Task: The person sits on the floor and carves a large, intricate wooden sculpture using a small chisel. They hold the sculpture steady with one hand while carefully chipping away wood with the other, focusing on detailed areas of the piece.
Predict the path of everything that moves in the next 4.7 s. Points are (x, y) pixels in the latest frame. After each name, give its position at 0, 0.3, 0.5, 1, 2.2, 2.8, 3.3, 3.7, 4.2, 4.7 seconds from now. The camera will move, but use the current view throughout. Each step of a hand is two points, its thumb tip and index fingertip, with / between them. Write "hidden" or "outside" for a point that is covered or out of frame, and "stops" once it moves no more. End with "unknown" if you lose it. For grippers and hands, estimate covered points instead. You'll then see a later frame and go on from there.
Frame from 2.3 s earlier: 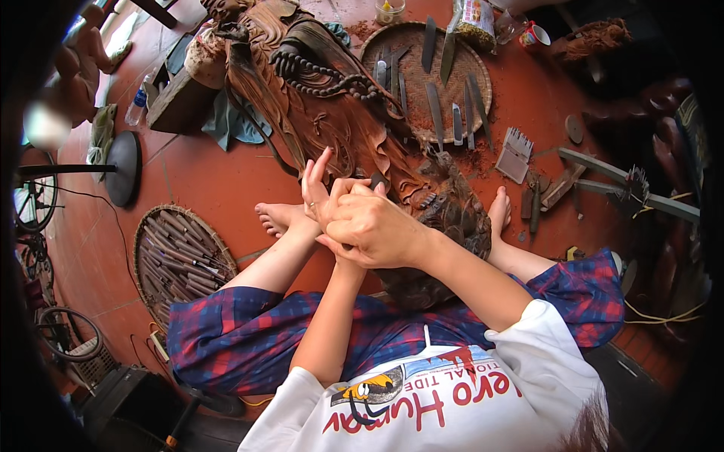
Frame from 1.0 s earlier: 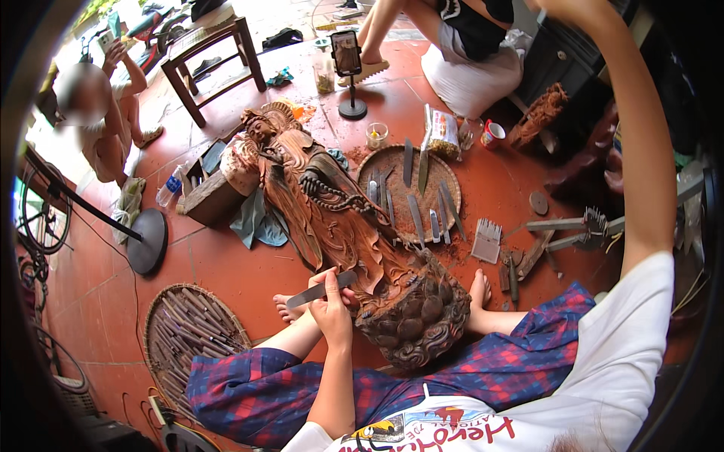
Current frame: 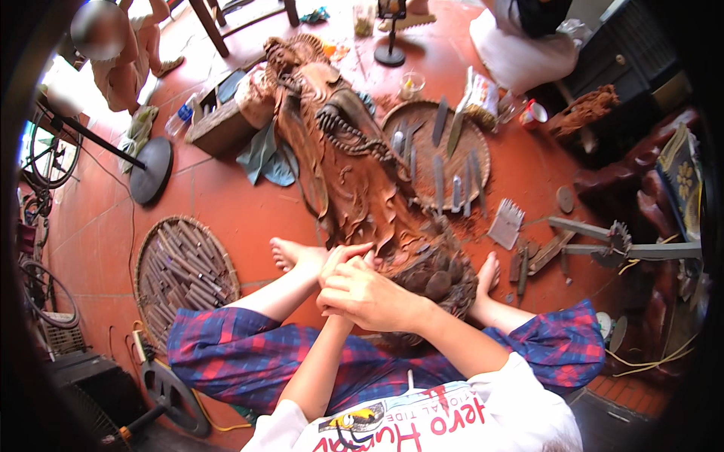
dark flat steel scraper blade: (373, 237) (385, 238) (385, 242) (388, 232) (385, 237) (382, 238) (386, 235) (388, 230) (388, 231) (385, 236)
left hand: (370, 259)/(366, 251) (390, 252)/(376, 236) (390, 252)/(376, 240) (392, 239)/(378, 233) (382, 239)/(368, 234) (379, 239)/(353, 210) (385, 234)/(359, 208) (381, 230)/(343, 196) (385, 236)/(347, 200) (383, 237)/(363, 207)
right hand: (334, 316)/(328, 305) (345, 299)/(361, 294) (335, 295)/(351, 289) (329, 282)/(350, 275) (317, 263)/(306, 240) (319, 268)/(336, 267) (323, 262)/(305, 234) (320, 258)/(316, 243) (320, 258)/(321, 245) (323, 265)/(333, 258)

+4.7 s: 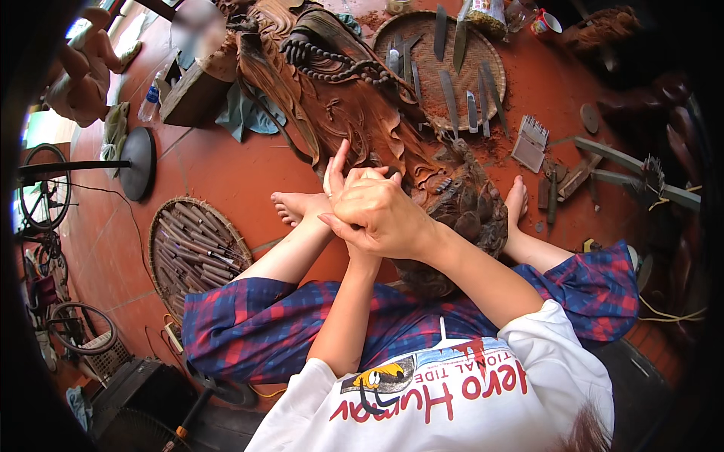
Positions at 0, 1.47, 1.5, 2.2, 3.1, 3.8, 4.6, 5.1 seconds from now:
dark flat steel scraper blade: (393, 174) (393, 172) (392, 170) (370, 187) (362, 210) (360, 195) (395, 168) (374, 248)
left hand: (391, 172)/(360, 142) (393, 188)/(379, 190) (391, 189)/(379, 193) (363, 188)/(352, 182) (388, 187)/(392, 184) (382, 179)/(389, 178) (415, 156)/(417, 152) (378, 198)/(372, 180)
right hand: (322, 224)/(333, 213) (334, 242)/(359, 237) (334, 237)/(359, 232) (328, 264)/(347, 245) (491, 136)/(508, 123) (513, 158)/(508, 163) (568, 150)/(572, 146) (359, 302)/(344, 278)

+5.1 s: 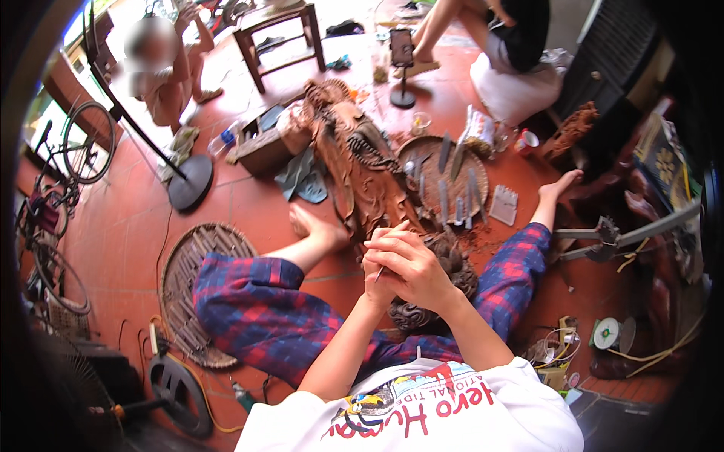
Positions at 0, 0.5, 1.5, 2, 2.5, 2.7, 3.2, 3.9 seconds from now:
dark flat steel scraper blade: (384, 267) (398, 229) (392, 241) (394, 239) (400, 237) (402, 233) (398, 238) (396, 240)
left hand: (390, 248)/(388, 237) (399, 239)/(393, 229) (400, 251)/(387, 245) (402, 250)/(390, 243) (403, 247)/(393, 244) (403, 245)/(393, 242) (398, 248)/(389, 244) (395, 249)/(376, 221)
right hand: (371, 280)/(369, 254) (358, 287)/(370, 275) (351, 291)/(366, 285) (354, 282)/(365, 279) (361, 273)/(367, 270) (361, 268)/(367, 264) (358, 266)/(363, 261) (350, 261)/(359, 261)

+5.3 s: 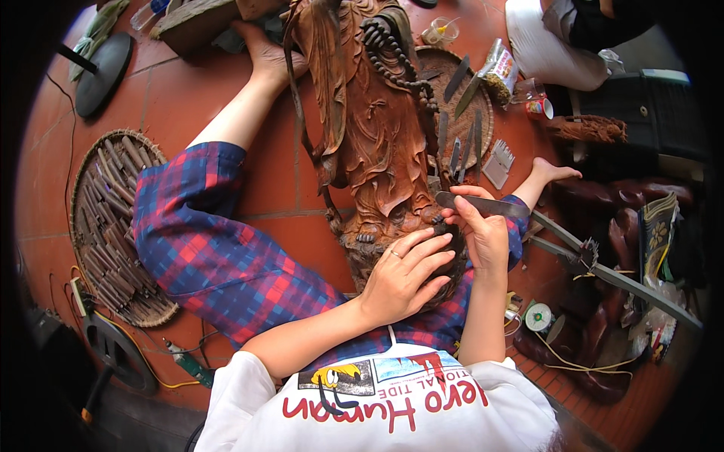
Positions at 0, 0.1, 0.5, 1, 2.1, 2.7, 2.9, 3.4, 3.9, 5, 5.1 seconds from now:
dark flat steel scraper blade: (482, 206) (484, 200) (463, 143) (444, 134) (444, 134) (444, 134) hidden hidden hidden hidden hidden
long round-tipped steel scraper blade: (428, 94) (428, 94) (428, 94) (433, 89) (535, 224) (499, 214) (458, 199) (432, 199) (438, 188) stops
left hand: (443, 281)/(449, 254) (440, 277)/(446, 249) (428, 264)/(439, 247) (413, 269)/(426, 257) (430, 256)/(441, 240) (443, 286)/(444, 244) (445, 281)/(442, 233) (448, 282)/(439, 223) (462, 268)/(453, 204) (463, 270)/(439, 192) (458, 269)/(435, 193)
right hand: (458, 198)/(454, 187) (460, 194)/(458, 186) (452, 145)/(460, 148) (388, 107)/(398, 109) (533, 206)/(523, 211) (451, 199)/(456, 187) (427, 189)/(425, 185) (412, 199)/(414, 198) (420, 184)/(421, 185) (421, 189)/(420, 188) (424, 189)/(422, 186)

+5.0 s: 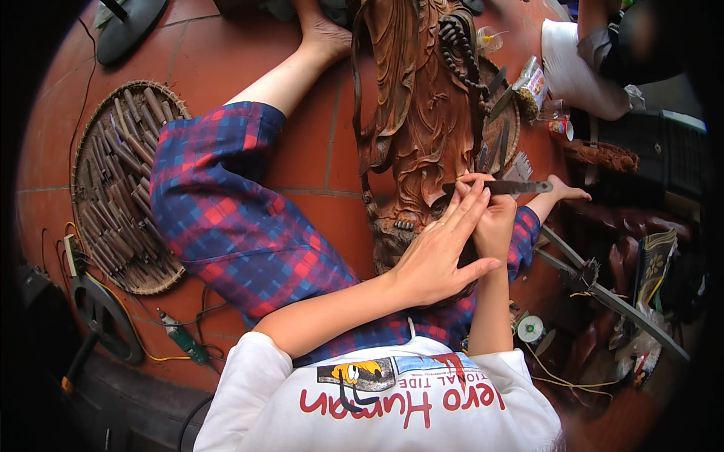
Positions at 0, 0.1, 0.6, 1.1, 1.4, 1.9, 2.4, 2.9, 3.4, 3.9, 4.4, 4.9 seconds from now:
long round-tipped steel scraper blade: (497, 188) (493, 187) (493, 194) (511, 210) (523, 253) (507, 210) (494, 201) (500, 194) (499, 192) (493, 197) (495, 197) (502, 189)
left hand: (493, 268)/(481, 191) (489, 266)/(478, 191) (489, 274)/(480, 196) (469, 257)/(456, 251) (494, 314)/(487, 293) (499, 290)/(510, 234) (498, 279)/(507, 213) (506, 274)/(511, 198) (508, 278)/(508, 194) unknown
right hand: (459, 185)/(458, 184) (461, 186)/(460, 183) (458, 190)/(457, 186) (494, 233)/(501, 199) (501, 203)/(502, 184) (466, 187)/(467, 189) (451, 191)/(467, 181) (464, 183)/(471, 180) (455, 185)/(470, 192) (450, 191)/(462, 184) (450, 186)/(465, 190) (455, 187)/(467, 188)

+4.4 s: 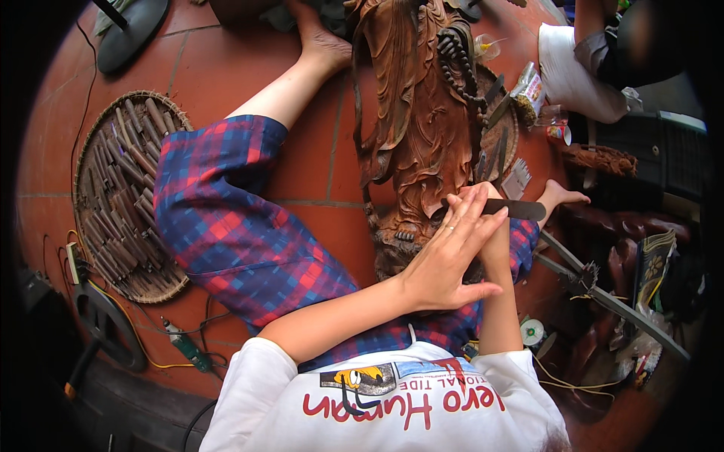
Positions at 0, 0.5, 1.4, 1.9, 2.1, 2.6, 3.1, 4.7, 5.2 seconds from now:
left hand: (498, 293)/(501, 211) (504, 286)/(509, 206) (504, 285)/(504, 206) (506, 280)/(500, 203) (499, 287)/(493, 207) (499, 291)/(494, 207) (508, 280)/(500, 196) (491, 291)/(492, 218) (493, 299)/(496, 220)

